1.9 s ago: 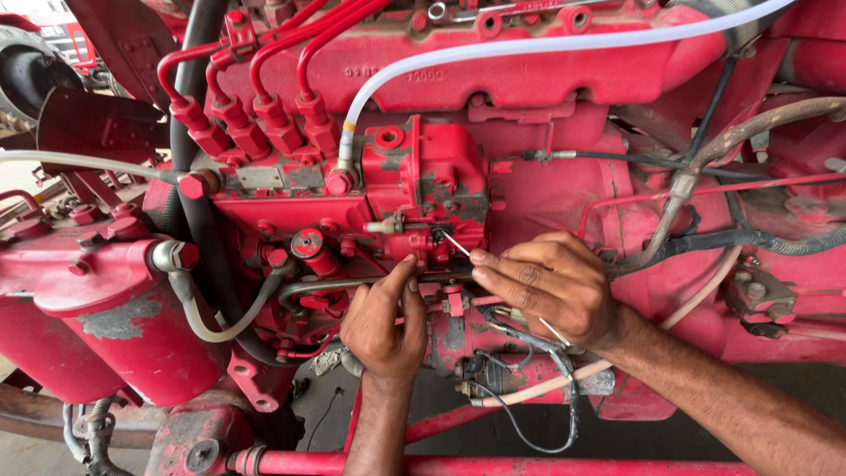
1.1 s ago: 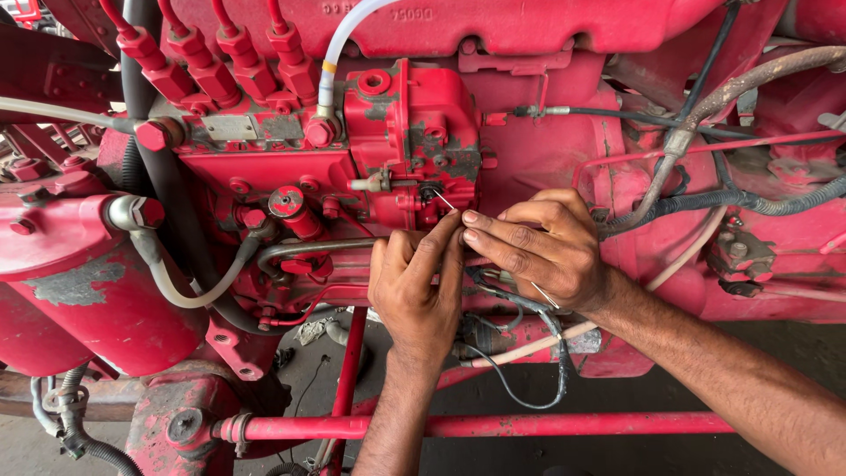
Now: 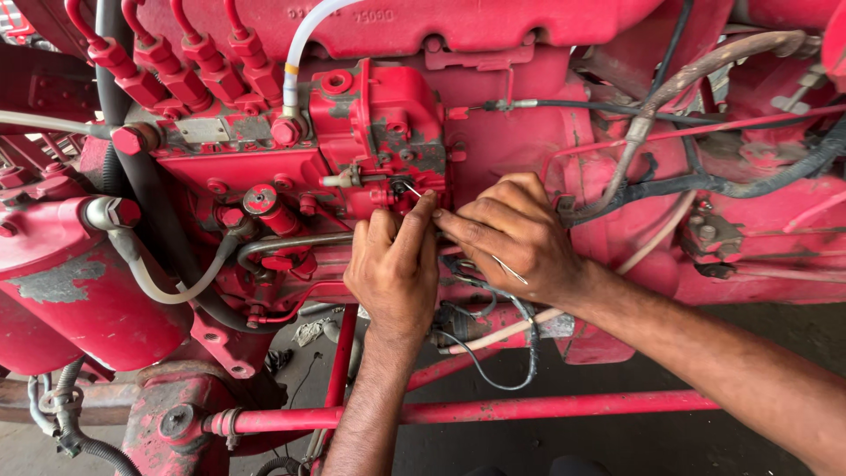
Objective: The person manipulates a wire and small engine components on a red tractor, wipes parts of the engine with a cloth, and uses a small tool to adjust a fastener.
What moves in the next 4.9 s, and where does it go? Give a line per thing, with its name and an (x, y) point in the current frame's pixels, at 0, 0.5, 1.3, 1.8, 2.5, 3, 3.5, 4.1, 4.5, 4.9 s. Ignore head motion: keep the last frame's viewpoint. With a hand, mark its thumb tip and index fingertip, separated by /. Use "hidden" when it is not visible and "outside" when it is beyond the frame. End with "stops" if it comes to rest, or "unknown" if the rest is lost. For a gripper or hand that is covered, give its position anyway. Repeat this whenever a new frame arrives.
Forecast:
thin metal blade: (468, 235) (414, 193) (404, 187) (404, 189) (409, 186) stops
left hand: (429, 218)/(431, 193) (427, 214)/(428, 195) (425, 216)/(414, 185) (425, 211)/(417, 181) (357, 236)/(389, 258) (410, 222)/(425, 184) stops
right hand: (460, 240)/(440, 214) (445, 220)/(441, 215) (436, 201)/(435, 199) (437, 202)/(424, 199) (456, 209)/(434, 194) (460, 196)/(421, 192) (462, 196)/(425, 184) (454, 199)/(432, 186) (447, 198)/(433, 183) (446, 201)/(439, 191)

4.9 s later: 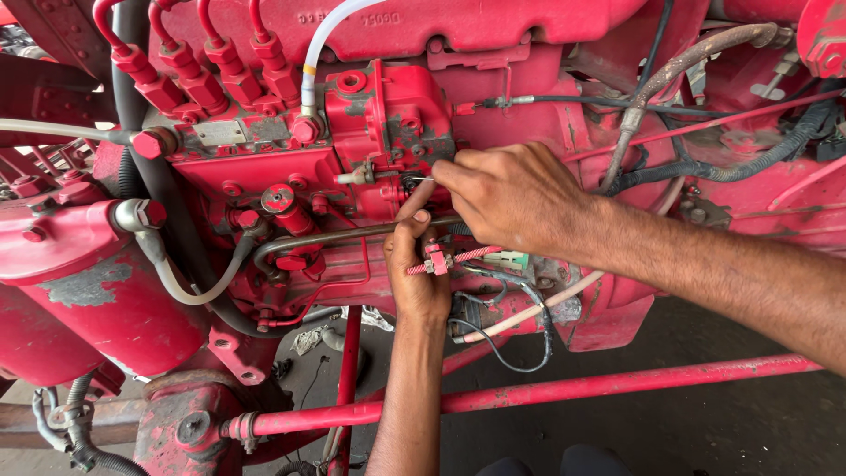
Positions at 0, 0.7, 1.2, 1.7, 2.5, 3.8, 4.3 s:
thin metal blade: (424, 178) (420, 179) (416, 179) (553, 131) (437, 184) (428, 186) (427, 186)
left hand: (422, 217)/(431, 184) (417, 219)/(430, 200) (410, 213)/(419, 214) (390, 213)/(395, 211) (385, 215)/(408, 230) (386, 214)/(410, 223) (389, 216)/(426, 206)
right hand: (459, 192)/(452, 182) (459, 199)/(440, 181) (463, 191)/(436, 179) (453, 199)/(437, 184) (478, 192)/(449, 177) (461, 220)/(442, 194) (463, 198)/(442, 199)

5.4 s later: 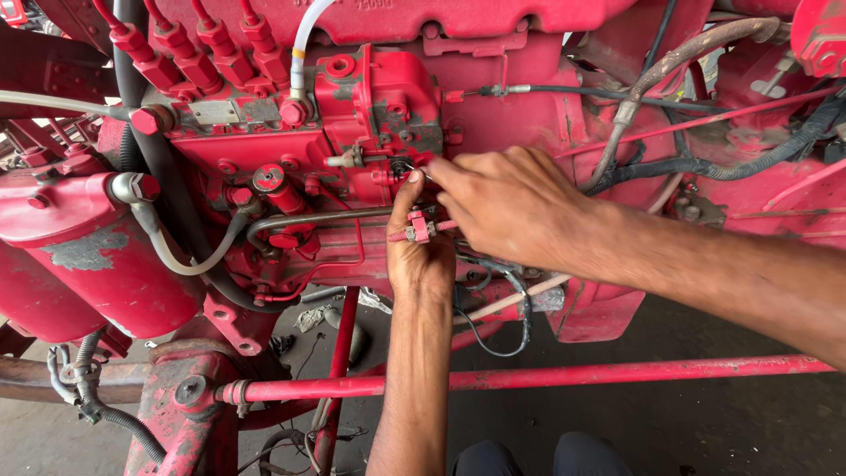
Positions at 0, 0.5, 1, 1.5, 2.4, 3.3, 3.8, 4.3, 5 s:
left hand: (413, 176)/(415, 172) (419, 182)/(419, 163) (417, 182)/(422, 163) (416, 176)/(417, 164) (412, 192)/(412, 181) (389, 176)/(401, 168) stops
right hand: (454, 197)/(447, 179) (475, 195)/(453, 179) (462, 213)/(438, 169) (482, 170)/(446, 160) (468, 187)/(440, 175) (461, 176)/(439, 167) (462, 172)/(447, 158) (465, 190)/(442, 174) (452, 184)/(446, 170)

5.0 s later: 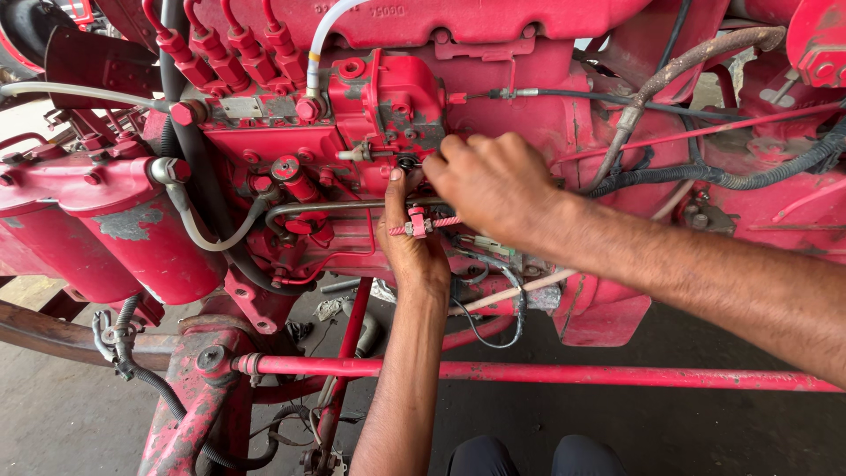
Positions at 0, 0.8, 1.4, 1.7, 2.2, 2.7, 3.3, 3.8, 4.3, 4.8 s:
thin metal blade: (423, 167) (429, 167) (432, 173) (419, 171) (426, 167) (418, 170) (419, 188) hidden hidden hidden
small black sealing ring: (406, 163) (406, 163) (406, 163) (406, 163) (406, 163) (406, 163) (406, 163) (418, 158) (464, 198) (523, 249)
left hand: (392, 177)/(415, 171) (394, 176)/(413, 171) (395, 174)/(414, 172) (393, 178)/(410, 172) (392, 179)/(408, 169) (390, 177)/(413, 171) (390, 182)/(410, 181) (358, 197)/(393, 192) (352, 268)/(356, 254) (490, 240)/(480, 229)
right hand: (454, 181)/(448, 169) (456, 166)/(452, 167) (467, 180)/(463, 174) (456, 181)/(445, 172) (463, 174)/(455, 169) (450, 172)/(442, 168) (432, 188)/(422, 185) (438, 158)/(431, 160) (477, 226)/(465, 234) (560, 247)/(539, 264)

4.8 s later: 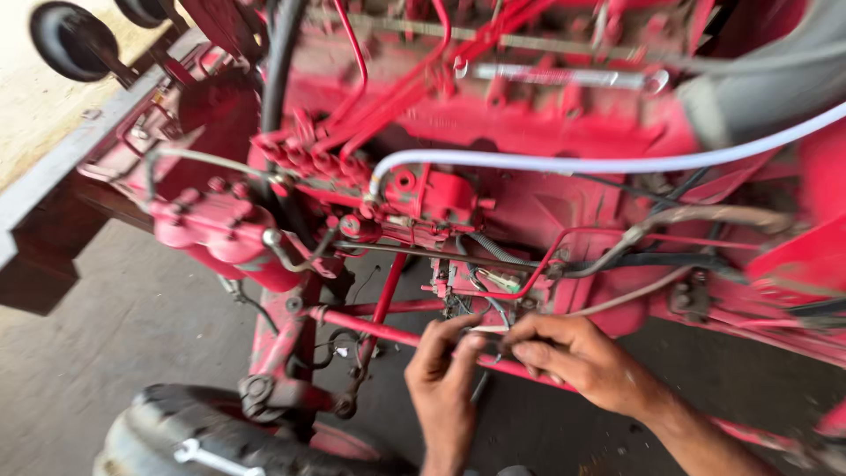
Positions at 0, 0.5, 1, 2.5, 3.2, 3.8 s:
small black sealing ring: (497, 348) outside hidden outside hidden hidden
left hand: (477, 338)/(475, 321) outside unknown
right hand: (522, 354)/(508, 354) outside unknown

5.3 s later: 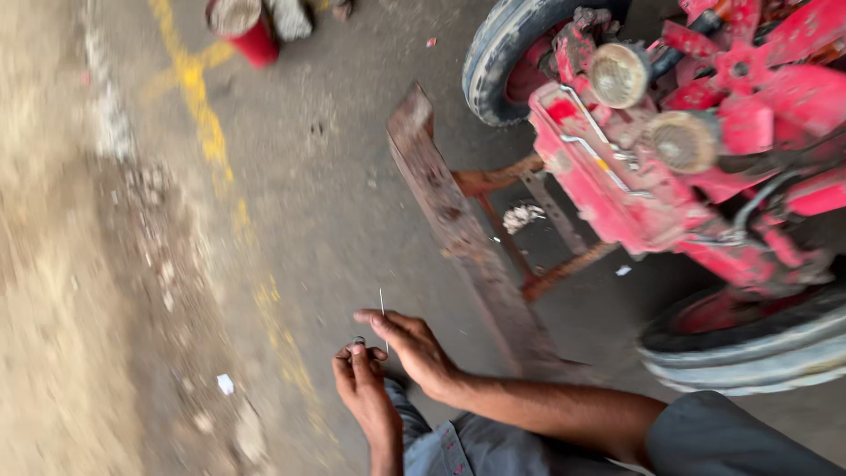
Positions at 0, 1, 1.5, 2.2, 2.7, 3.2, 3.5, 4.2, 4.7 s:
thin metal blade: (383, 317) outside outside hidden hidden hidden (380, 6) hidden hidden
small black sealing ring: (358, 342) outside outside hidden hidden hidden (385, 11) hidden hidden
dirty white cloth: hidden (555, 122) (555, 122) (564, 115) (536, 100) outside (388, 15) (370, 290) outside
left hand: (358, 349)/(365, 346) outside/(363, 3) outside (468, 29)/(474, 31) (471, 34)/(476, 38) outside (386, 3)/(383, 12) (391, 290)/(382, 286) outside
right hand: (380, 321)/(361, 319) (381, 4)/(379, 11) (485, 68)/(486, 75) (545, 132)/(548, 138) (546, 115)/(550, 109) outside (385, 38)/(395, 46) (381, 303)/(377, 307) outside

